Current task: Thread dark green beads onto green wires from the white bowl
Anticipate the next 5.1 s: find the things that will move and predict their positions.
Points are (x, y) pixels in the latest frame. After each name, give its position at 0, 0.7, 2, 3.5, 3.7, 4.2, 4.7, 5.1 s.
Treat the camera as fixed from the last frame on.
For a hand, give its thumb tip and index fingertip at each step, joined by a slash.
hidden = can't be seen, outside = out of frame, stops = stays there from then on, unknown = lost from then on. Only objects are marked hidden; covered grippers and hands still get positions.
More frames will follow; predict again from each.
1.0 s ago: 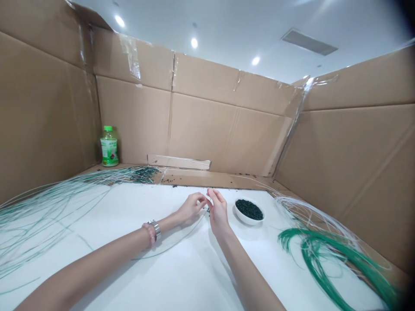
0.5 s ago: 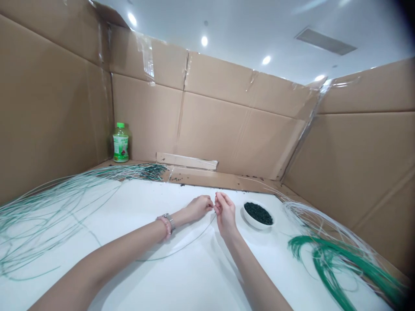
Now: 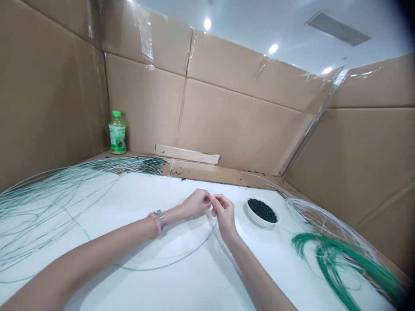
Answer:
green and white wire pair: (171, 263) (173, 298) (175, 268) (178, 261) (158, 245) (108, 187) (97, 180) (113, 189)
dark green bead: hidden hidden (206, 200) hidden hidden (103, 103) (106, 109) (120, 117)
left hand: (211, 202)/(209, 204) (196, 185)/(196, 186) (207, 201)/(206, 203) (205, 194)/(203, 194) (194, 166)/(193, 168) (109, 106)/(106, 101) (118, 118)/(97, 97) (129, 124)/(114, 111)
right hand: (211, 196)/(210, 201) (182, 221)/(182, 225) (209, 201)/(206, 208) (212, 199)/(209, 207) (217, 179)/(213, 184) (130, 110)/(120, 119) (122, 121)/(108, 124) (134, 133)/(119, 129)

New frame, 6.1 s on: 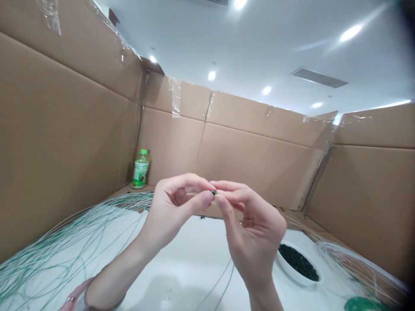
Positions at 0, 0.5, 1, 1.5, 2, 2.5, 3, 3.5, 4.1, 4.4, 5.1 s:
green and white wire pair: (222, 288) (221, 290) (219, 290) (218, 291) (215, 293) (215, 293) (216, 296) (216, 295) outside outside outside
left hand: (214, 191)/(214, 193) (213, 192)/(212, 194) (215, 193)/(213, 190) (213, 193)/(216, 190) (214, 194)/(215, 199) (215, 196)/(214, 201) (213, 186)/(208, 192) (213, 187)/(208, 195) (215, 196)/(213, 198) (211, 191)/(212, 196) (227, 210)/(226, 215)
right hand: (217, 201)/(214, 206) (216, 199)/(212, 199) (217, 199)/(215, 194) (217, 199)/(216, 198) (217, 198)/(215, 199) (218, 199)/(216, 199) (217, 199)/(218, 197) (216, 199)/(216, 201) (218, 201)/(216, 203) (216, 200)/(213, 202) (233, 222)/(234, 222)

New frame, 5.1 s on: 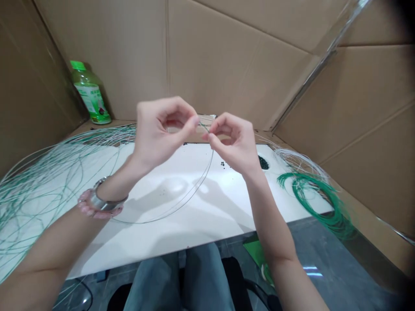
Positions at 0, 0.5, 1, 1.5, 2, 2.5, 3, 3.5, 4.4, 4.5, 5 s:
green and white wire pair: (172, 210) (201, 213) (215, 207) (208, 211) (190, 214) (176, 234) (178, 228) stops
left hand: (199, 121)/(198, 128) (229, 163)/(226, 168) (225, 168)/(222, 170) (225, 168)/(225, 171) (209, 171)/(207, 174) (195, 178)/(192, 181) (196, 180)/(193, 183) stops
right hand: (206, 134)/(208, 135) (231, 164)/(231, 166) (244, 171)/(245, 175) (239, 170)/(239, 173) (218, 156)/(219, 159) (200, 180)/(201, 183) stops

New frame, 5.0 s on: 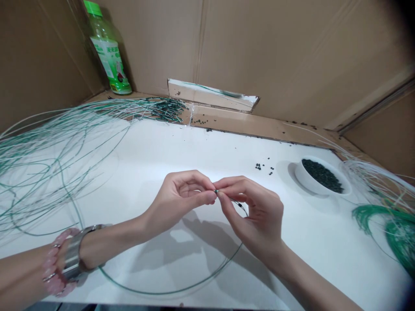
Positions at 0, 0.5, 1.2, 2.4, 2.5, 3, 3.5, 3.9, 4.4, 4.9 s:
left hand: (218, 195)/(216, 193) (216, 195)/(216, 193) (214, 189)/(210, 187) (207, 194)/(210, 194) (208, 193)/(208, 192) (208, 196)/(209, 194) (208, 197)/(208, 195) (207, 196)/(209, 197) (206, 194)/(206, 189) (208, 193)/(208, 191)

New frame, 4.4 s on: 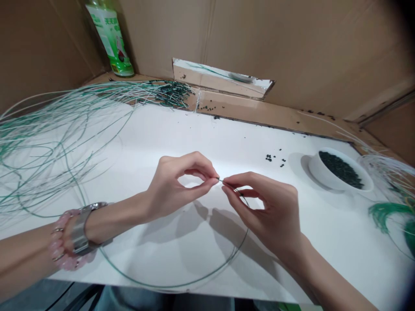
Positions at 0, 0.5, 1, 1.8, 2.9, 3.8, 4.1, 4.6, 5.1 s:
green and white wire pair: (163, 287) (163, 285) (161, 285) (224, 288) (177, 287) (166, 290) (167, 291) (169, 289) (165, 294)
dark green bead: (219, 179) (221, 181) hidden hidden hidden (264, 208) (263, 213) (263, 212) (256, 204)
dark green bead: hidden hidden hidden (269, 156) (235, 144) (228, 183) (227, 186) (227, 185) (226, 182)
left hand: (214, 184)/(215, 178) (217, 183)/(217, 180) (214, 178)/(207, 179) (270, 161)/(264, 158) (245, 139)/(230, 141) (232, 186)/(232, 180) (232, 188)/(229, 183) (233, 190)/(228, 184) (228, 186)/(229, 182)
right hand: (229, 190)/(226, 189) (226, 186)/(224, 188) (229, 191)/(227, 192) (251, 174)/(247, 175) (255, 157)/(261, 163) (236, 190)/(242, 193) (234, 196)/(238, 200) (235, 195)/(238, 201) (229, 191)/(231, 194)

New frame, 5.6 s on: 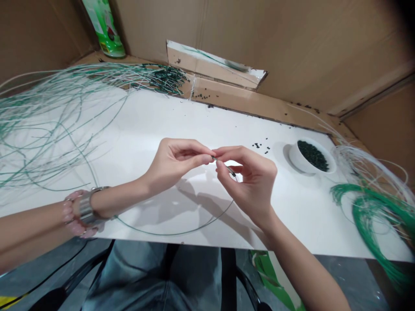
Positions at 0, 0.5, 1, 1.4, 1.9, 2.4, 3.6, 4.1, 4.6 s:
green and white wire pair: (165, 234) (162, 237) (162, 237) (158, 243) (163, 251) (174, 238) (204, 225) (202, 223) (175, 229)
right hand: (219, 165)/(218, 166) (219, 166)/(217, 166) (218, 163)/(212, 164) (213, 162)/(211, 163) (216, 161)/(214, 164) (225, 153)/(221, 157) (248, 137)/(244, 144) (256, 137)/(251, 143) (232, 152)/(229, 155)

